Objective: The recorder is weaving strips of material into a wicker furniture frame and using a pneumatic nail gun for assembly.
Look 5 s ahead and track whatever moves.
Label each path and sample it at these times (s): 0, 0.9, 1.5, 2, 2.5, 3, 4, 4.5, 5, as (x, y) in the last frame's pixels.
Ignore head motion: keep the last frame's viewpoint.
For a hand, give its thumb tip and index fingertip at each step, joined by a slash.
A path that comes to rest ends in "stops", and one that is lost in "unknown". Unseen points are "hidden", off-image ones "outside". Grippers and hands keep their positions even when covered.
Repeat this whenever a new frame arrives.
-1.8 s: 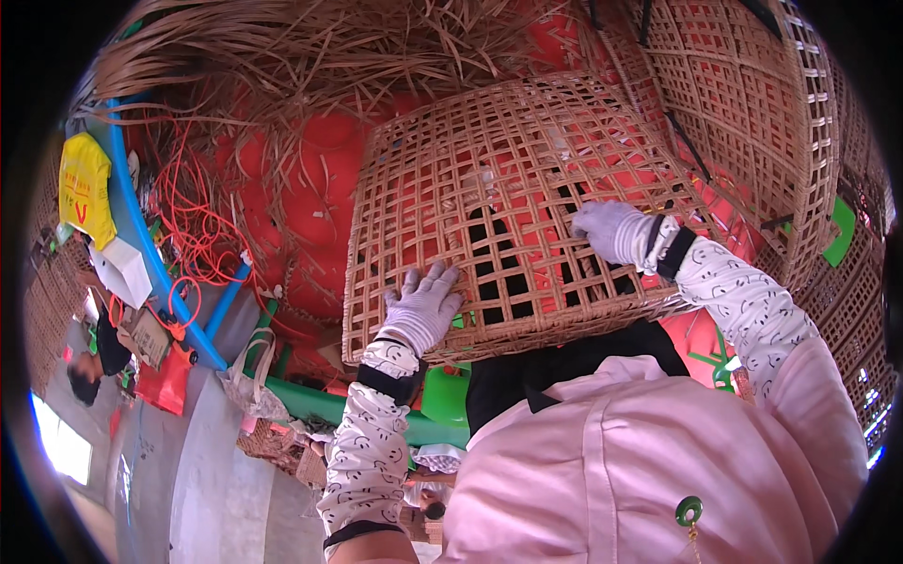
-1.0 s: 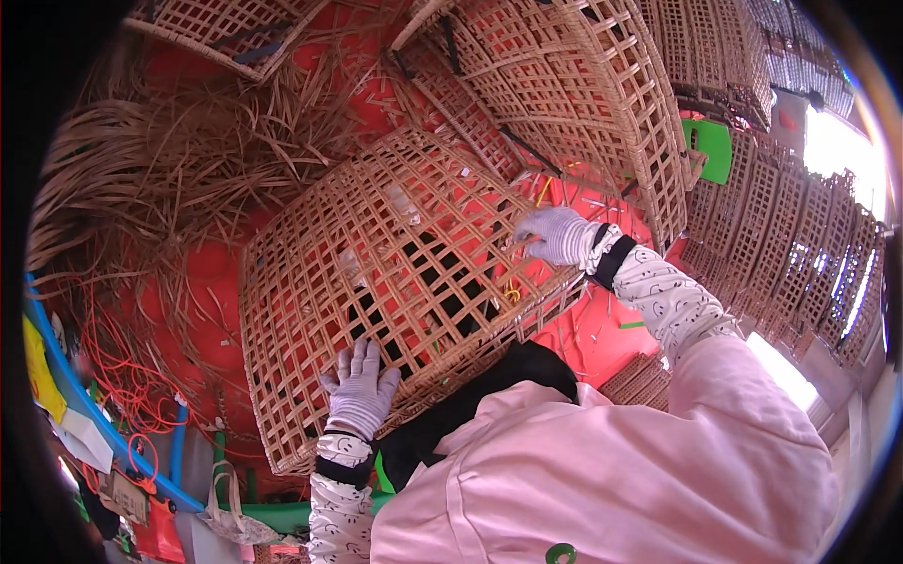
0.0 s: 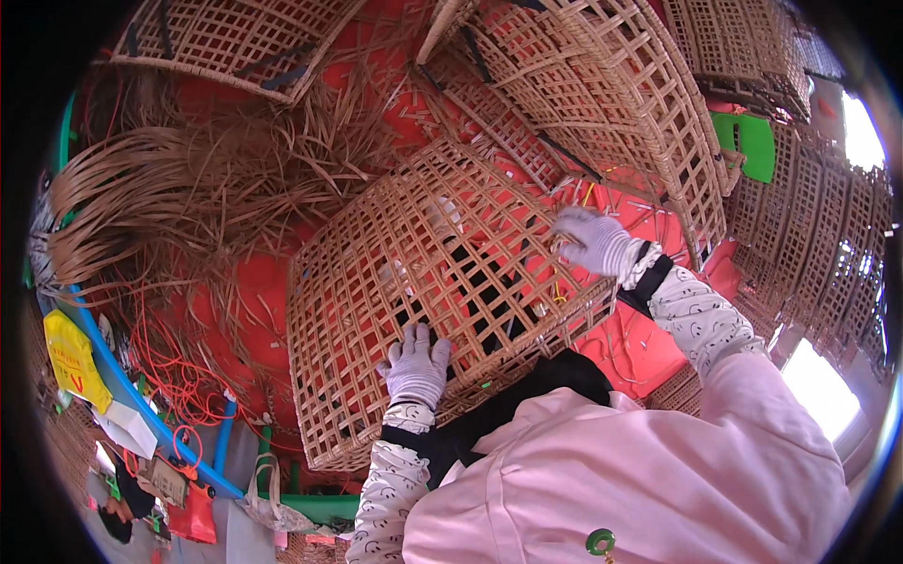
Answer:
woven wicker furniture frame: (437, 289) (452, 285) (462, 268) (457, 268) (517, 239) (444, 290) (396, 323) (387, 313) (401, 299)
left hand: (443, 342)/(418, 326) (543, 330)/(530, 307) (511, 304)/(496, 259) (516, 292)/(516, 244) (558, 261)/(558, 219) (366, 388)/(342, 351) (357, 359)/(321, 336) (423, 369)/(365, 317) (408, 363)/(365, 311)
right hand: (561, 254)/(554, 235) (598, 249)/(583, 244) (575, 233)/(561, 207) (563, 257)/(573, 212) (574, 262)/(577, 221) (580, 281)/(595, 238) (498, 297)/(490, 269) (489, 308)/(486, 250) (495, 312)/(487, 244)

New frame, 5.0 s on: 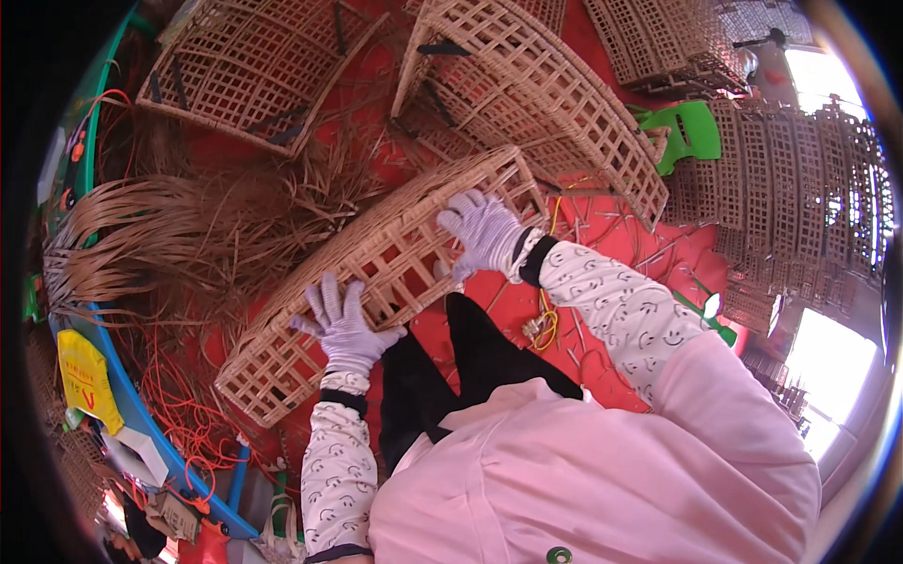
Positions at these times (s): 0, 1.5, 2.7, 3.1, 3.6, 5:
woven wicker furniture frame: (384, 271) (355, 277) (451, 194) (460, 186) (466, 181) (475, 206)
left hand: (397, 335)/(356, 281) (365, 333)/(341, 301) (507, 252)/(478, 188) (497, 244)/(476, 186) (501, 261)/(478, 206) (503, 263)/(479, 221)
right hand: (460, 273)/(445, 219) (517, 207)/(491, 164) (510, 232)/(480, 206) (504, 229)/(473, 206) (519, 236)/(473, 205) (497, 203)/(483, 224)

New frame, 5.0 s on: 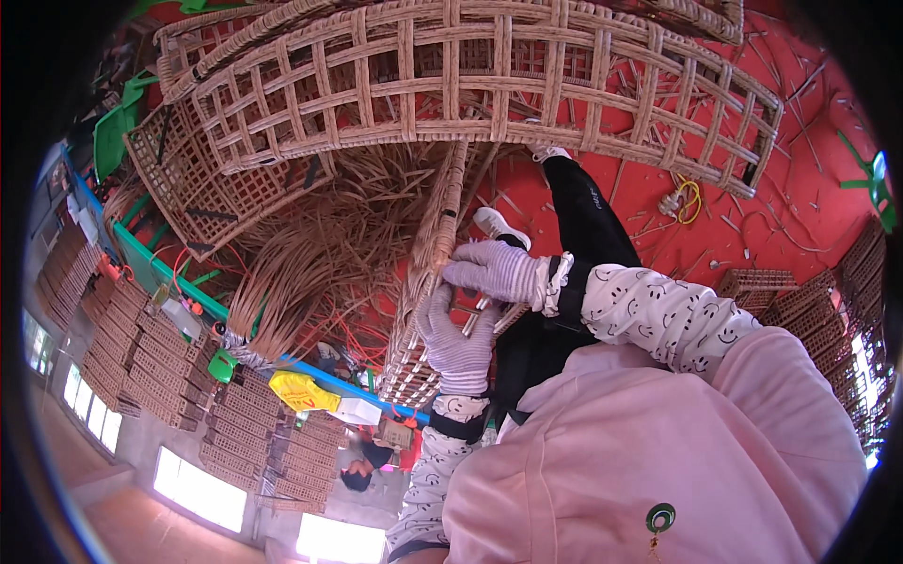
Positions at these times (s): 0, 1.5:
woven wicker furniture frame: (430, 275) (440, 356)
left hand: (490, 310)/(442, 288) (457, 395)/(451, 397)
right hand: (444, 271)/(454, 277) (423, 413)/(446, 395)

